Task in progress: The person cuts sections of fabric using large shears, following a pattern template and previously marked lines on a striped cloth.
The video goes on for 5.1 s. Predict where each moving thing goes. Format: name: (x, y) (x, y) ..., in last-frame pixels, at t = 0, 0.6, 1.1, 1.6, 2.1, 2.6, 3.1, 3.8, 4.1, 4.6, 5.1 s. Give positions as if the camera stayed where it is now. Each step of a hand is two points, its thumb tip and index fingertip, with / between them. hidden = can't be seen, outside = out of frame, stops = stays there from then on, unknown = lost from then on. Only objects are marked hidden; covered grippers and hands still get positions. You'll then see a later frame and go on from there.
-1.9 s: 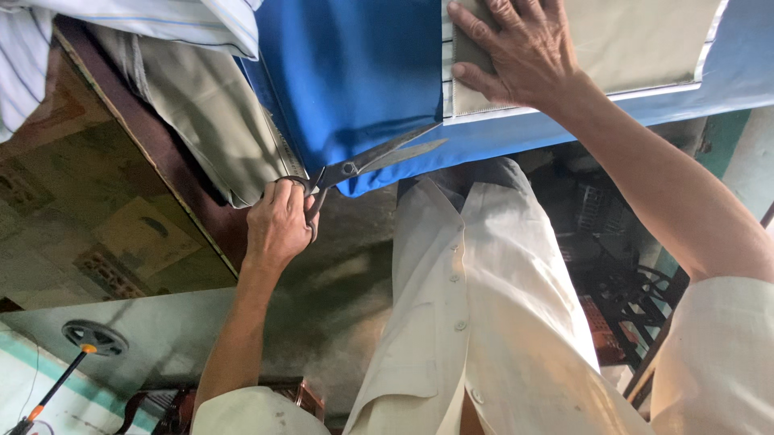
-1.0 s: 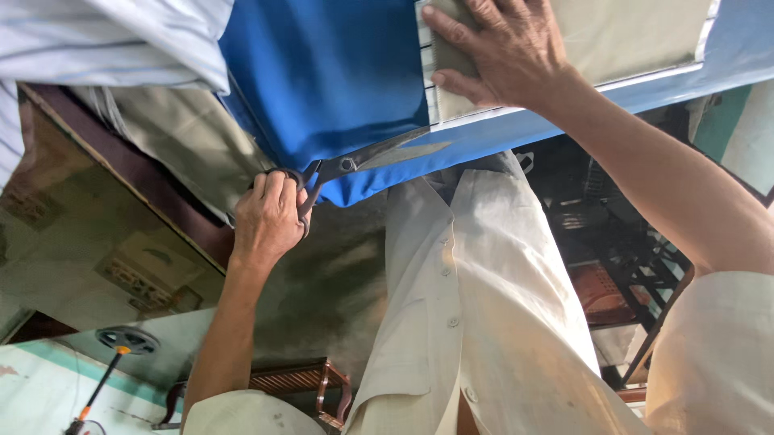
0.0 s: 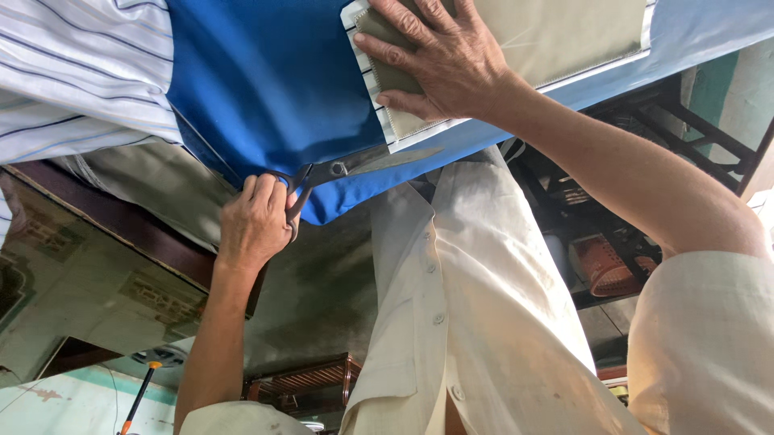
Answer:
large metal shears: (339, 169) (355, 158) (370, 156) (387, 148) (402, 147) (410, 148) (426, 144) (463, 126) (488, 121) (510, 109) (508, 124)
khaki fabric panel with striped lining: (514, 36) (513, 30) (510, 29) (515, 26) (494, 33) (494, 27) (510, 21) (509, 9) (499, 15) stops
left hand: (289, 191)/(276, 206) (303, 188)/(292, 194) (314, 187)/(308, 194) (333, 176)/(328, 184) (354, 163)/(337, 178) (364, 164)/(349, 177) (387, 159)/(371, 174) (415, 158)/(405, 157) (440, 145)/(422, 153) (453, 142)/(442, 146) (442, 167)/(441, 165)
right hand: (378, 102)/(353, 33) (380, 103)/(351, 33) (377, 103)/(352, 34) (383, 103)/(353, 32) (480, 36)/outside (487, 30)/outside (507, 24)/outside (501, 26)/outside (484, 28)/outside (467, 32)/outside (475, 34)/outside

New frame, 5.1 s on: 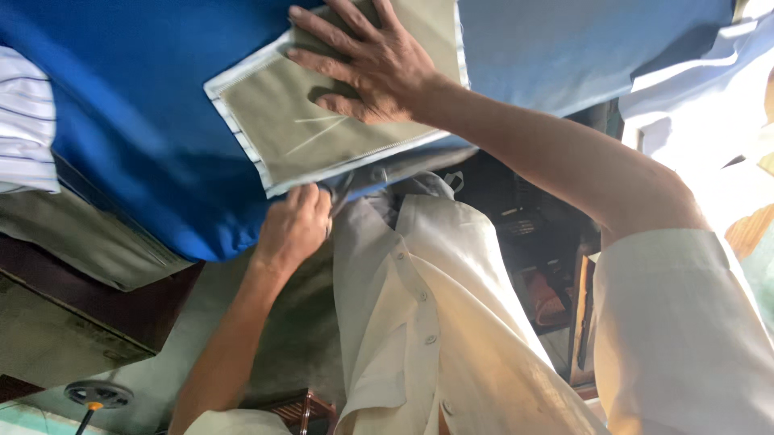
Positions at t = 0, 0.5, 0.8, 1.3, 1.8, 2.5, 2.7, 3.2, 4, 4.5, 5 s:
large metal shears: (379, 175) (400, 209) (449, 216) (479, 216) (478, 215) (489, 214) (488, 214) (484, 197) (480, 186) (480, 172) (475, 152)
khaki fabric panel with striped lining: (341, 91) (352, 97) (352, 97) (352, 97) (352, 97) (356, 105) (356, 104) (357, 101) (346, 98) stops
left hand: (321, 211)/(319, 210) (374, 265)/(367, 256) (446, 273)/(437, 266) (492, 268)/(491, 270) (500, 259)/(496, 268) (514, 252)/(507, 257) (513, 250)/(505, 252) (506, 235)/(508, 246) (500, 228)/(506, 247) (501, 220)/(506, 237) (492, 205)/(498, 222)
right hand: (317, 106)/(291, 55) outside (515, 110)/(506, 116) (496, 123)/(485, 125) (502, 120)/(488, 123) (486, 122)/(480, 125) stops

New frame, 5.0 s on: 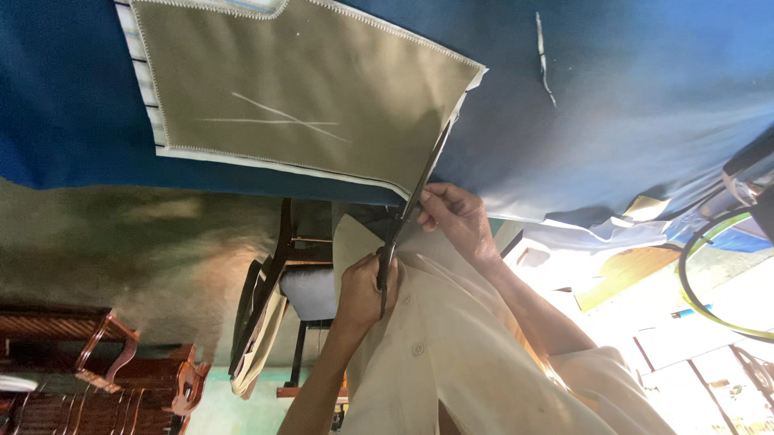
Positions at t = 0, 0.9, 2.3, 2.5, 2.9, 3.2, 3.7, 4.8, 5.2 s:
large metal shears: (403, 217) (408, 199) (437, 236) (241, 191) outside outside outside outside outside
khaki fabric panel with striped lining: (300, 94) (299, 91) (304, 99) (304, 99) (304, 99) (304, 99) (301, 112) (326, 79) (337, 65)
thin white fabric strip: (543, 60) (543, 60) (543, 60) (543, 60) (543, 60) (528, 46) hidden hidden hidden
white fabric strip with dark stripes: hidden hidden (452, 152) (453, 187) hidden hidden hidden hidden hidden
left hand: (393, 261)/(391, 278) (398, 246)/(395, 257) (384, 273)/(373, 274) (250, 215)/(238, 238) outside outside (128, 102)/(54, 57) (219, 217)/(229, 210) outside
right hand: (425, 195)/(419, 192) (424, 195)/(418, 195) (461, 220)/(443, 215) (463, 253)/(462, 255) (494, 170)/(498, 171) (505, 134)/(498, 73) (431, 225)/(443, 218) unknown

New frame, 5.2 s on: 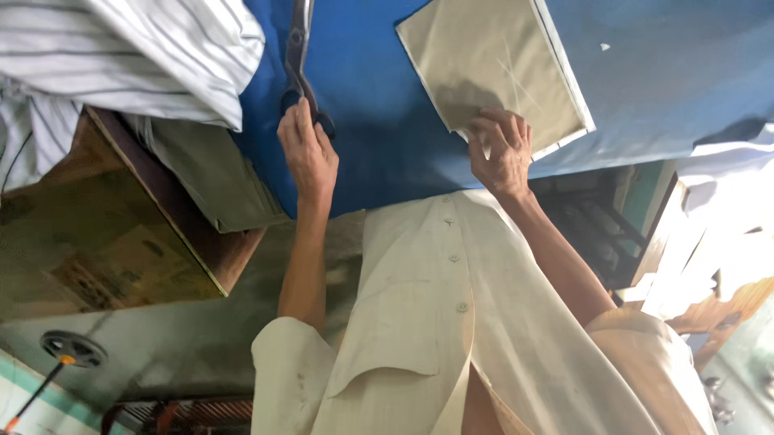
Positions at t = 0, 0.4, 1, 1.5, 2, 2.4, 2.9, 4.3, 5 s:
large metal shears: (296, 39) (288, 65) (353, 171) (362, 173) (367, 146) (369, 143) (370, 144) (424, 209) (353, 164)
khaki fabric panel with striped lining: (496, 73) (497, 81) (496, 83) (496, 77) (498, 87) (499, 87) (498, 87) (499, 80) (476, 62)
left hand: (316, 123)/(302, 97) (314, 122)/(297, 133) (334, 206)/(320, 217) (333, 207)/(316, 212) (322, 170)/(307, 170) (327, 161)/(302, 164) (333, 162)/(308, 166) (425, 247)/(414, 266) (366, 204)/(360, 220)
right hand: (472, 132)/(471, 123) (463, 126)/(470, 124) (463, 126)/(462, 123) (485, 112)/(488, 110) (492, 104)/(496, 104) (492, 102)/(496, 101) (492, 102)/(495, 101) (488, 108)/(492, 111) (532, 85)/(609, 44)

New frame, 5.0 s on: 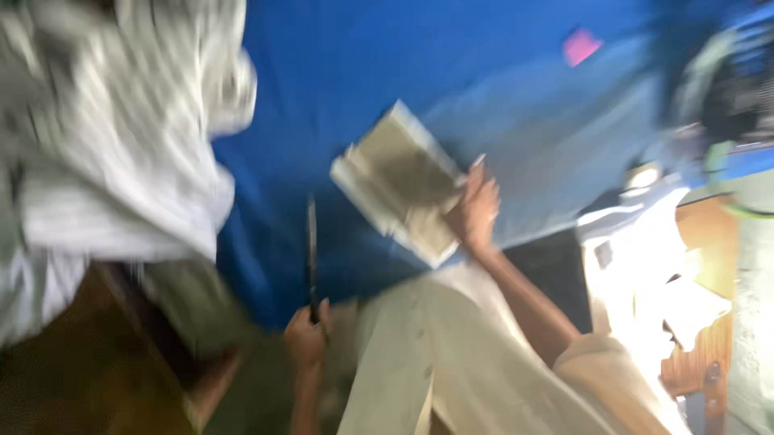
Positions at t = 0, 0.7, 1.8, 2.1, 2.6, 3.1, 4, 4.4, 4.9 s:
large metal shears: (312, 272) (287, 178) (311, 154) (309, 164) (300, 170) (296, 163) (300, 149) stops
khaki fabric panel with striped lining: (402, 181) (632, 168) (624, 180) stops
large white striped cloth: (115, 151) (115, 151) (115, 151) (115, 151) (115, 151) (115, 151) (11, 164) (18, 191) (108, 195)
small striped fabric piece: hidden outside outside (619, 15) (521, 73) hidden hidden (283, 125) (283, 125)
left hand: (325, 304)/(322, 320) (307, 228)/(289, 226) (346, 198)/(326, 187) (347, 197)/(318, 193) (333, 205)/(315, 194) (305, 213)/(288, 194) (226, 168)/(223, 153) (30, 210)/(26, 201) (210, 295)/(211, 281)
right hand: (439, 193)/(480, 161) (611, 175)/(657, 179) outside (588, 66)/(577, 65) (536, 121)/(532, 112) (482, 99)/(479, 94) (291, 134)/(286, 70) (303, 76)/(308, 84) (464, 120)/(446, 109)

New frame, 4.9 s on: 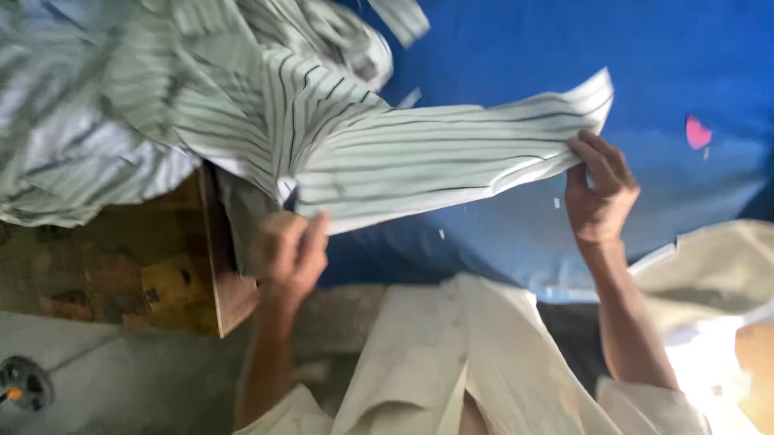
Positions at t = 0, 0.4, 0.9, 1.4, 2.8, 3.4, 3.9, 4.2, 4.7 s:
large white striped cloth: (260, 121) (314, 162) (326, 156) (341, 157) (325, 150) (329, 148) (328, 151) (324, 151) (334, 143)
left hand: (316, 230)/(321, 219) (386, 259)/(386, 253) (394, 264)/(392, 247) (362, 220)/(356, 234) (370, 188)/(368, 188) (370, 189)/(367, 187) (371, 183)/(366, 186) (374, 183)/(369, 182) (440, 130)/(440, 115)
right hand: (581, 160)/(570, 145) (549, 236)/(571, 223) (534, 227)/(548, 227) (544, 217)/(537, 214) (545, 190)/(551, 195) (544, 191)/(551, 194) (547, 193)/(550, 196) (544, 192)/(561, 187) (609, 232)/(610, 225)

